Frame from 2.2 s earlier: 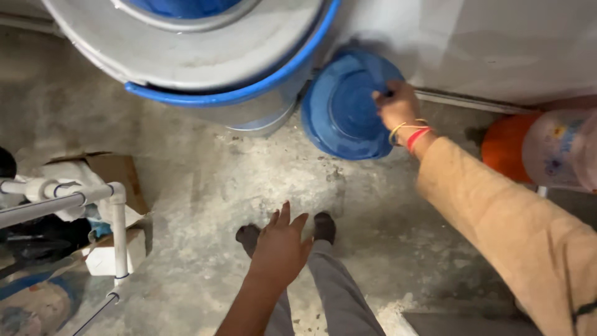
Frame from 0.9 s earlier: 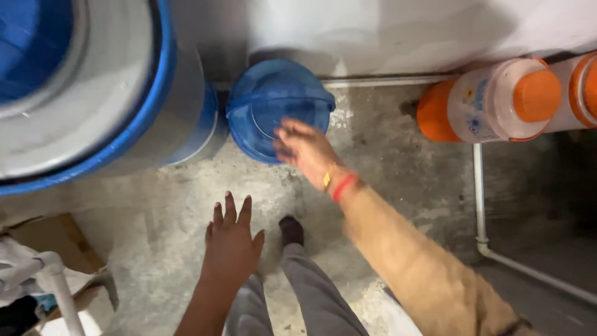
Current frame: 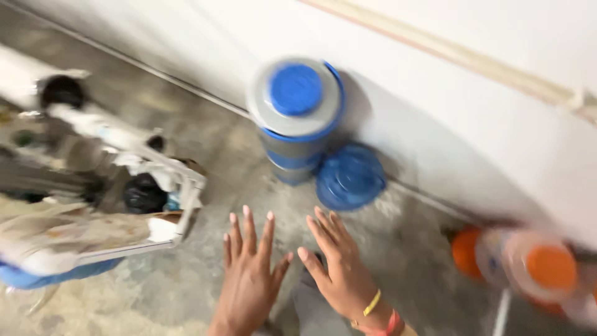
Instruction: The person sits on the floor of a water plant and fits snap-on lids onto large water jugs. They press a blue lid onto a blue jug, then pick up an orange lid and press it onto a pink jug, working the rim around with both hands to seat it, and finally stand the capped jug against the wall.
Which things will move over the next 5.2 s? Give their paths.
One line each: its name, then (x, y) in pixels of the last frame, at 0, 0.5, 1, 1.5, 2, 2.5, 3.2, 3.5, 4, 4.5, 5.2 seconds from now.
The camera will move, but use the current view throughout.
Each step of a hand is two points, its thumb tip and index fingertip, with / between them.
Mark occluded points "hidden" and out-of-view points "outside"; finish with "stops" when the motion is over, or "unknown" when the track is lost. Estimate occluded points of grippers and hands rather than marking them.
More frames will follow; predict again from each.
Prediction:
left hand: (291, 256)/(269, 214) outside outside outside outside outside outside outside outside outside outside
right hand: (302, 251)/(311, 216) outside outside outside outside outside outside outside outside outside outside

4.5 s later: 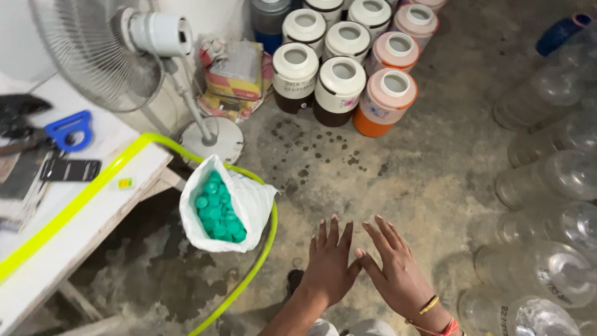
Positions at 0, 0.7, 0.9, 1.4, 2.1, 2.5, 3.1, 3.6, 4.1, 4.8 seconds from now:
pink water jug with orange handle: (384, 103) (384, 103) (384, 103) (384, 103) (384, 103) (384, 103) (384, 103) (384, 103) (382, 112) (392, 89)
left hand: (361, 262)/(347, 223) (387, 226)/(377, 185) (407, 206)/(395, 172) (419, 187)/(405, 154) (394, 124)/(387, 99) (392, 102)/(388, 79) (385, 85)/(379, 67) (377, 97)/(372, 85) (371, 100)/(368, 89) (372, 89)/(365, 82)
right hand: (361, 255)/(369, 225) (391, 210)/(398, 189) (411, 198)/(418, 178) (436, 176)/(441, 160) (430, 112)/(438, 103) (421, 95)/(429, 91) (418, 77)/(422, 73) (399, 105)/(404, 105) (396, 117)/(420, 115) (396, 80)/(389, 88)

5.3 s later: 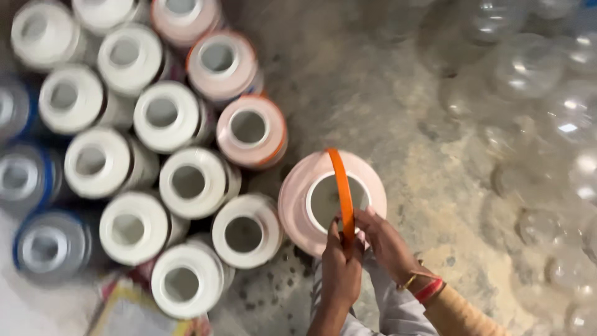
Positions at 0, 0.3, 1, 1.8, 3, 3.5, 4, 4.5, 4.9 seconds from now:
pink water jug with orange handle: (332, 203) (371, 215) outside outside outside outside outside outside outside
left hand: (357, 239)/(341, 218) (388, 233)/(382, 236) outside/(561, 330) outside outside outside outside outside outside
right hand: (369, 211)/(343, 213) (444, 238)/(428, 225) outside outside outside outside outside outside outside

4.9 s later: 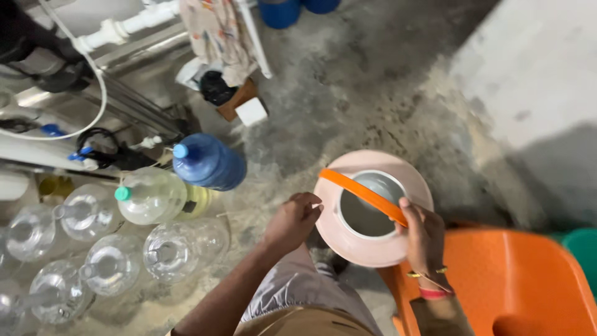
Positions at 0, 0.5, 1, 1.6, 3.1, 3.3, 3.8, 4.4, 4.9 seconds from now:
pink water jug with orange handle: (372, 208) (378, 130) (409, 71) (467, 74) (404, 104) (401, 105) (398, 90) (405, 112) (400, 127)
left hand: (318, 211)/(316, 203) (331, 148)/(334, 143) (350, 110)/(350, 104) (385, 112)/(377, 111) (417, 153)/(413, 156) (414, 148)/(410, 151) (406, 136)/(405, 141) (406, 158)/(376, 138) (404, 176)/(370, 153)
right hand: (407, 202)/(395, 220) (418, 154)/(414, 178) (449, 105)/(440, 132) (477, 100)/(467, 117) (419, 134)/(416, 129) (417, 133)/(413, 129) (403, 105)/(399, 90) (412, 132)/(410, 113) (415, 128)/(412, 119)

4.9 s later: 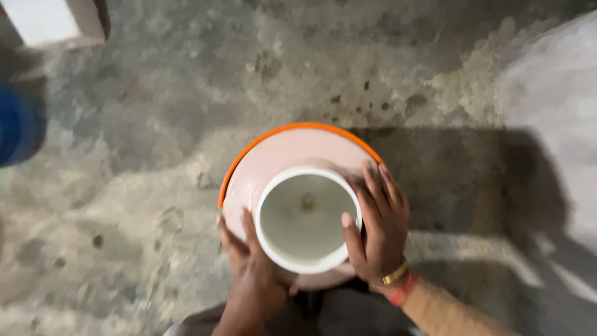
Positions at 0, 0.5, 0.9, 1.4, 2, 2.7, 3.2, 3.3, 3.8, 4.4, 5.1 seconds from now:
pink water jug with orange handle: (304, 205) (294, 202) (290, 224) stops
orange ribbed lid: hidden hidden hidden hidden hidden hidden (304, 237) (282, 240) (296, 244) (305, 258) (300, 228)
left hand: (295, 284)/(237, 214) (286, 265)/(234, 199) (391, 261)/(367, 172) unknown
right hand: (349, 214)/(355, 181) (343, 197)/(350, 168) (423, 251)/(454, 210) unknown

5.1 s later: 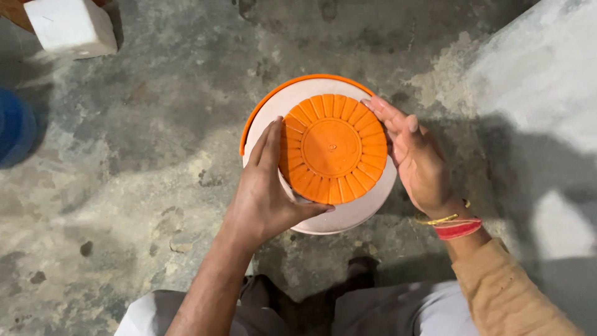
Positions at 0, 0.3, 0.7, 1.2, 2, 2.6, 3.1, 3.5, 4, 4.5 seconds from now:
left hand: (327, 210)/(275, 116) (325, 211)/(273, 117) (323, 209)/(277, 116) (289, 163)/(252, 134) (287, 180)/(262, 154) (314, 176)/(274, 154) (295, 170)/(279, 158) (283, 149)/(275, 137) (298, 157)/(282, 143) (290, 147)/(281, 141)
right hand: (416, 120)/(373, 100) (412, 120)/(369, 104) (397, 120)/(369, 102) (393, 120)/(371, 101) (377, 126)/(367, 113) (354, 161)/(361, 104) (333, 179)/(349, 98) (335, 207)/(316, 128) (350, 200)/(315, 138) (333, 210)/(322, 131)

